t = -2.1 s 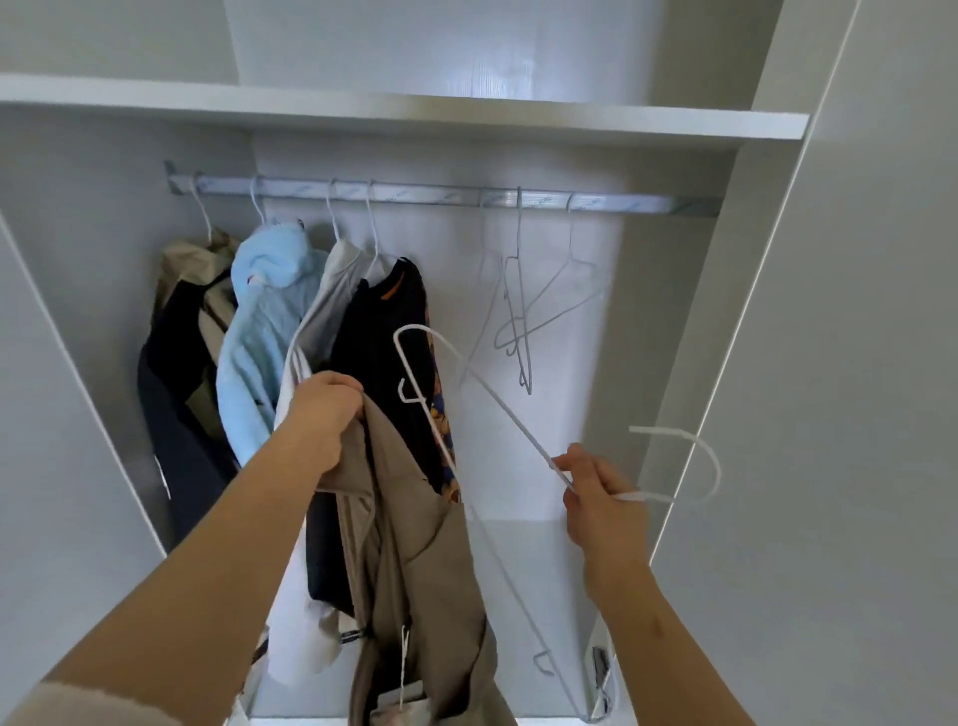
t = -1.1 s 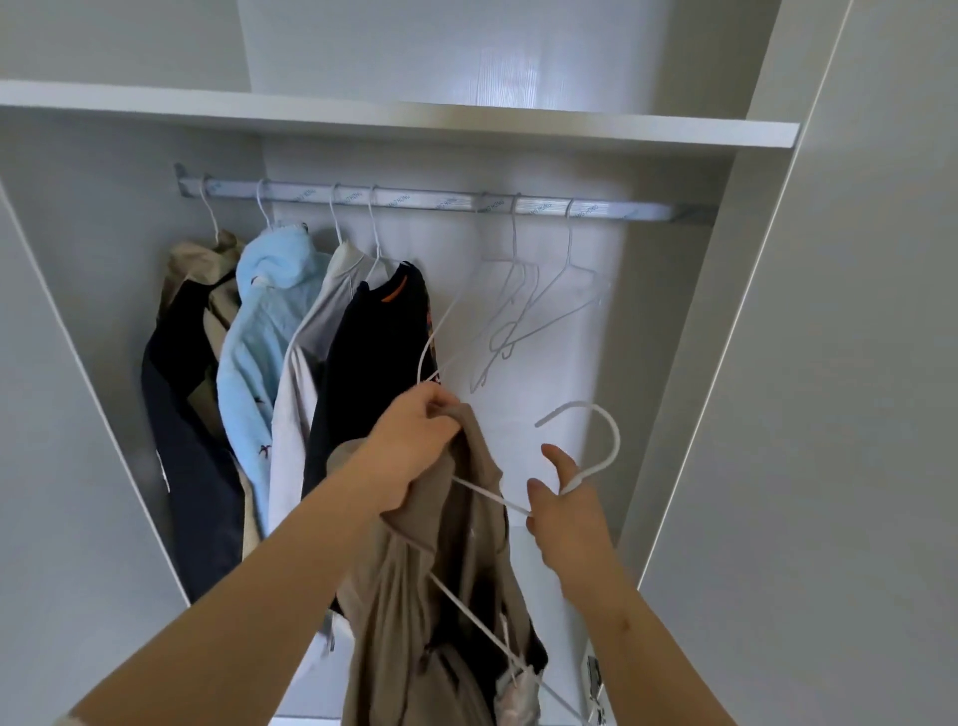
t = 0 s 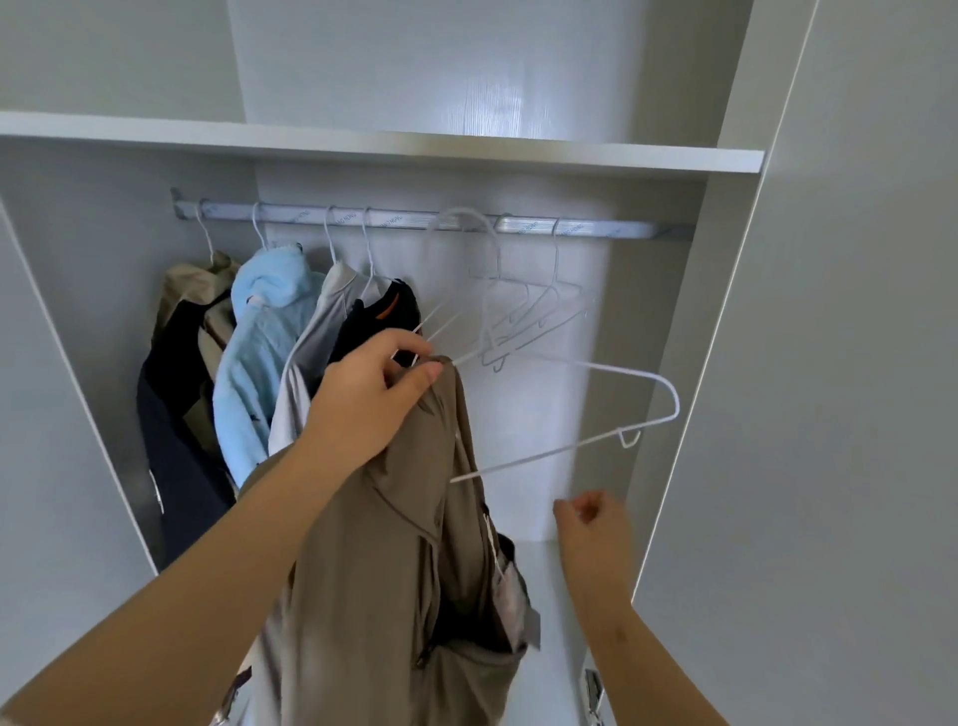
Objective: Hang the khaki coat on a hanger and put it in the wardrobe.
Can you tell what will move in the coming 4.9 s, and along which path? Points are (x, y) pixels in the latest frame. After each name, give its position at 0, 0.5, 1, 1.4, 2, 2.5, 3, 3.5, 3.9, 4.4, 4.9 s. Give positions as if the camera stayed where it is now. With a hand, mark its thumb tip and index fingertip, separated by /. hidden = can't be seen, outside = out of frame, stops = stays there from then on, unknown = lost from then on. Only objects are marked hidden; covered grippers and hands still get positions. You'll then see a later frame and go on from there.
khaki coat: (392, 561) (358, 561) (333, 600) (348, 613) (360, 591) (381, 555) (386, 583) (410, 607) (435, 605) (443, 569) (440, 577)
white wire hanger: (501, 404) (486, 361) (375, 432) (358, 487) (363, 423) (400, 410) (413, 458) (443, 467) (465, 474) (500, 430) (508, 443)
left hand: (439, 360)/(437, 353) (395, 318)/(397, 315) (286, 401)/(282, 402) (265, 453)/(255, 458) (313, 404)/(300, 411) (333, 387)/(330, 380) (328, 395)/(331, 385) (383, 454)/(378, 460) (406, 438)/(430, 420) (321, 463)/(288, 400) (212, 337)/(227, 335)
right hand: (561, 505)/(569, 505) (488, 601)/(499, 594) (533, 518)/(516, 524) (561, 482)/(546, 497) (451, 528)/(448, 516) (546, 432)/(564, 394) (494, 475)/(460, 435) (517, 483)/(495, 443) (443, 472)/(464, 492) (501, 415)/(504, 439) (510, 428)/(535, 470)

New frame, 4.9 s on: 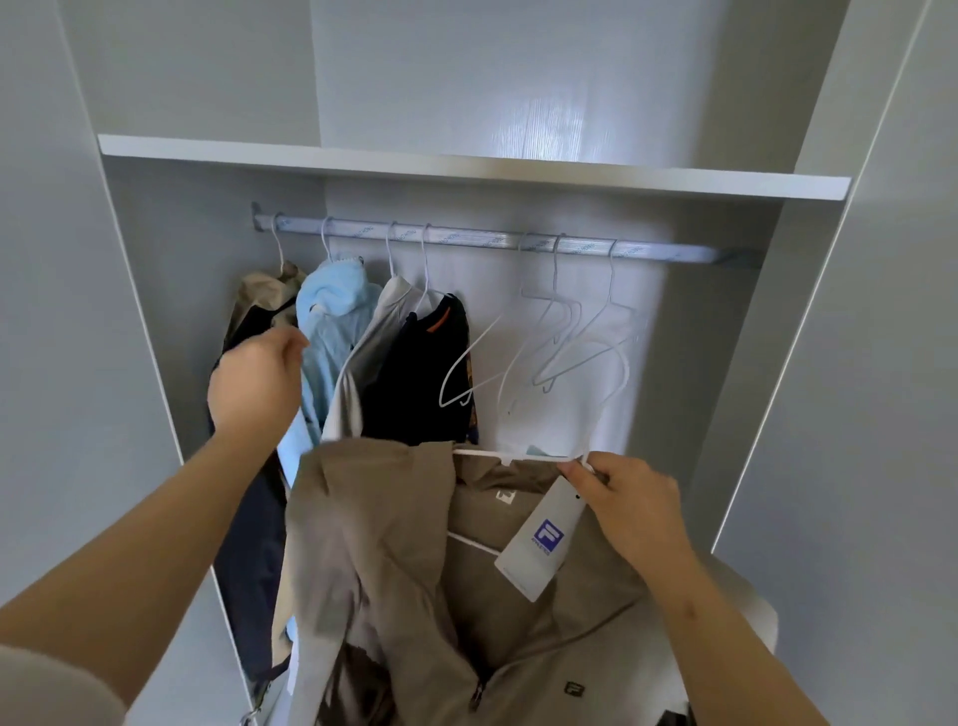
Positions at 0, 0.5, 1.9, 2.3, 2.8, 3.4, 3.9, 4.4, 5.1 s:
khaki coat: (486, 599) (492, 621) (499, 603) (526, 591) (523, 548) (501, 467) (493, 403) (473, 408) (468, 429)
white wire hanger: (561, 467) (536, 482) (549, 488) (555, 491) (535, 455) (489, 354) (481, 281) (462, 289) (463, 291)
left hand: (286, 344)/(298, 342) (486, 468)/(463, 490) (439, 414)/(453, 422) (450, 401)/(441, 367) (453, 388)/(471, 386) (409, 339)/(417, 322) (402, 336)/(412, 312) (415, 343)/(418, 312) (414, 384)/(425, 354)
right hand: (564, 452)/(589, 498) (531, 469)/(539, 492) (584, 474)/(591, 510) (585, 492)/(580, 512) (559, 467)/(551, 479) (500, 379)/(495, 370) (481, 299)/(474, 290) (455, 330)/(457, 314) (448, 412)/(455, 402)

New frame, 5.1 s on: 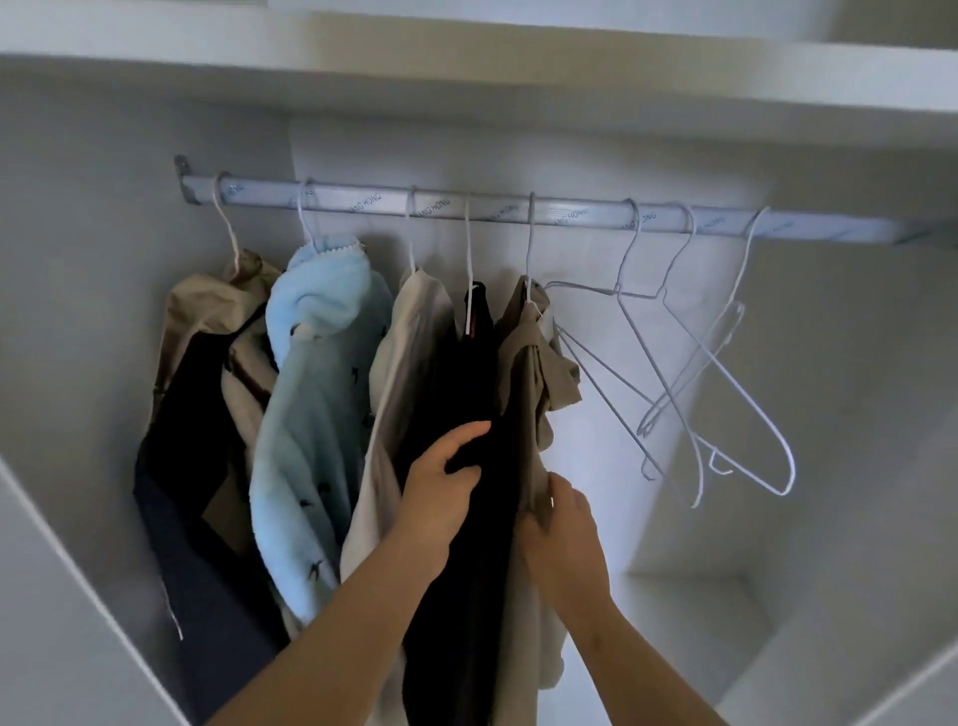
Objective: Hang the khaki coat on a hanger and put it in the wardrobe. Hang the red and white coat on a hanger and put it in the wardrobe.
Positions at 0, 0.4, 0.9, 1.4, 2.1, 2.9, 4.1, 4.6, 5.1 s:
khaki coat: (533, 494) (521, 523) stops
left hand: (476, 464)/(497, 423) (520, 710)/(539, 684) outside unknown
right hand: (526, 500)/(531, 476) (606, 700)/(612, 658) outside unknown

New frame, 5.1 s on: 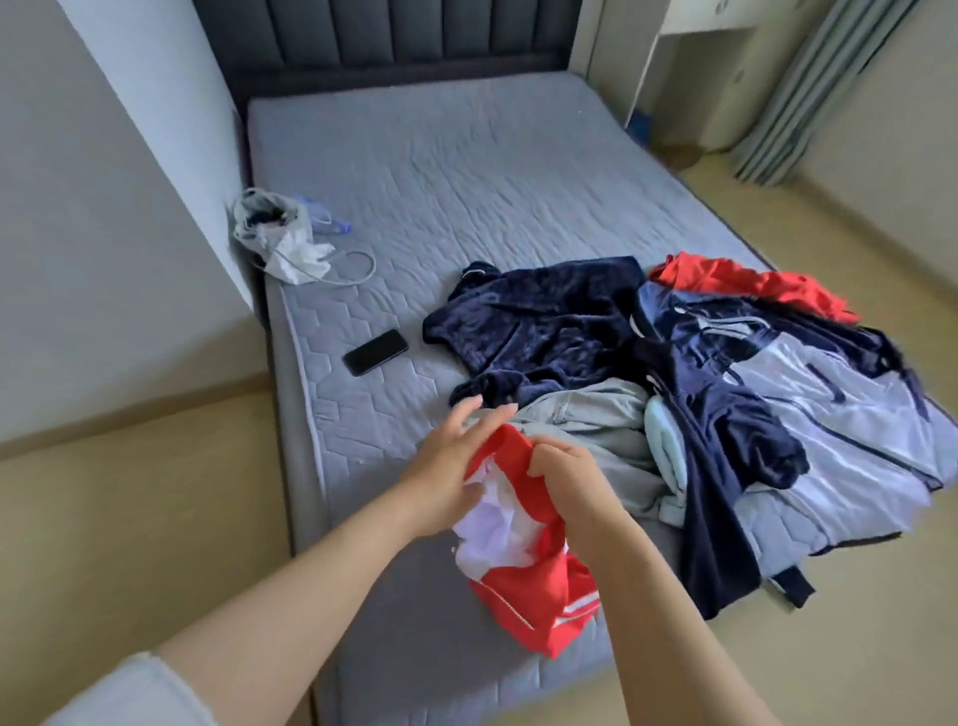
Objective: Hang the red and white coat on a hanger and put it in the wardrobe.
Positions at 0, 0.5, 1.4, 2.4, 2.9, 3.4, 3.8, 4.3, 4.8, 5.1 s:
red and white coat: (521, 539) (508, 501) outside outside hidden hidden hidden hidden hidden hidden
left hand: (474, 477)/(514, 408) (428, 378)/(446, 370) outside unknown
right hand: (528, 471)/(504, 469) (506, 480)/(497, 473) outside unknown

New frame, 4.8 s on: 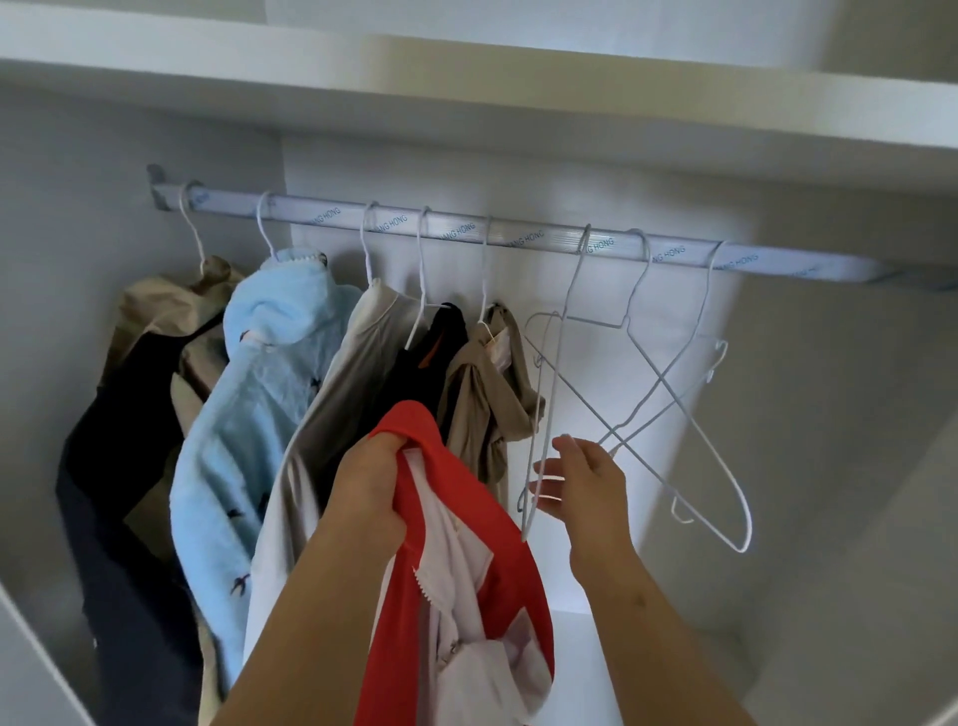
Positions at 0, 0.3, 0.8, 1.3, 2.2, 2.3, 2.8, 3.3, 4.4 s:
red and white coat: (457, 584) (417, 583) (408, 582) (403, 580) (417, 591) (424, 589) (448, 574) (465, 578) (445, 588)
white wire hanger: (548, 404) (554, 399) (520, 365) (510, 350) (521, 368) (520, 365) (568, 382) (587, 388) (545, 371)
left hand: (411, 416)/(419, 436) (372, 414)/(380, 427) (367, 415)/(373, 428) (368, 416)/(369, 429) (391, 439)/(396, 445) (396, 450)/(402, 447) (424, 441)/(427, 438) (444, 440)/(445, 443) (425, 448)/(429, 448)
right hand: (557, 439)/(546, 440) (531, 436)/(517, 435) (500, 411)/(493, 425) (497, 395)/(480, 401) (538, 407)/(507, 423) (541, 403)/(516, 429) (596, 416)/(580, 415) (614, 428)/(588, 439) (576, 418)/(556, 441)

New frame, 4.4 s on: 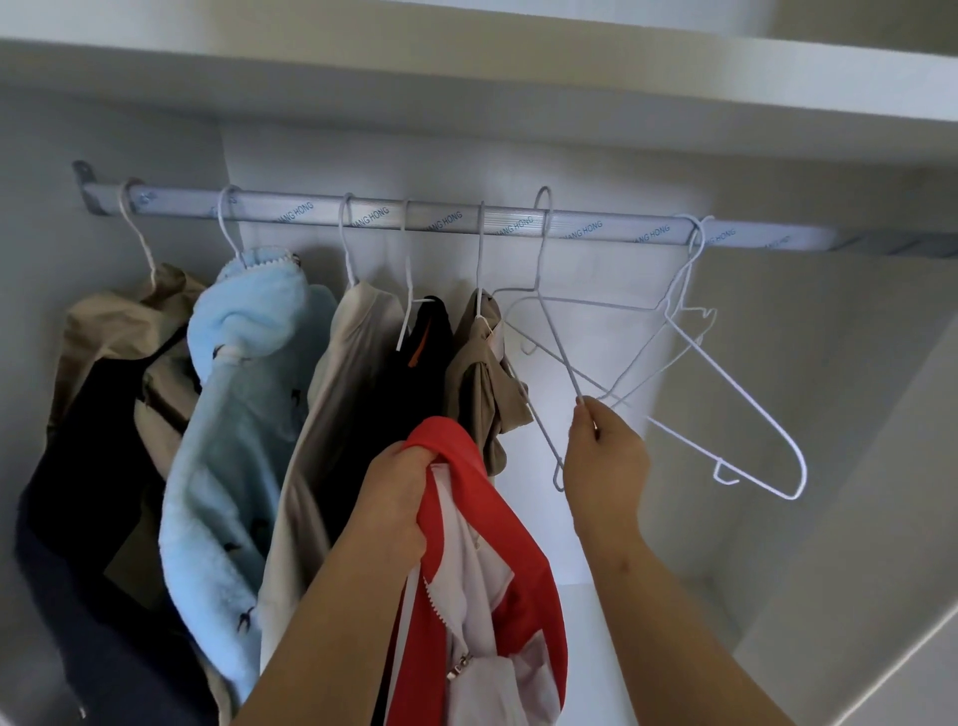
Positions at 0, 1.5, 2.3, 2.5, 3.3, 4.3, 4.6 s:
red and white coat: (476, 591) outside outside outside outside outside outside
white wire hanger: (542, 359) outside outside outside outside outside outside
left hand: (437, 451)/(438, 451) outside/(610, 660) outside outside outside outside outside
right hand: (589, 405)/(570, 430) outside outside outside outside outside outside

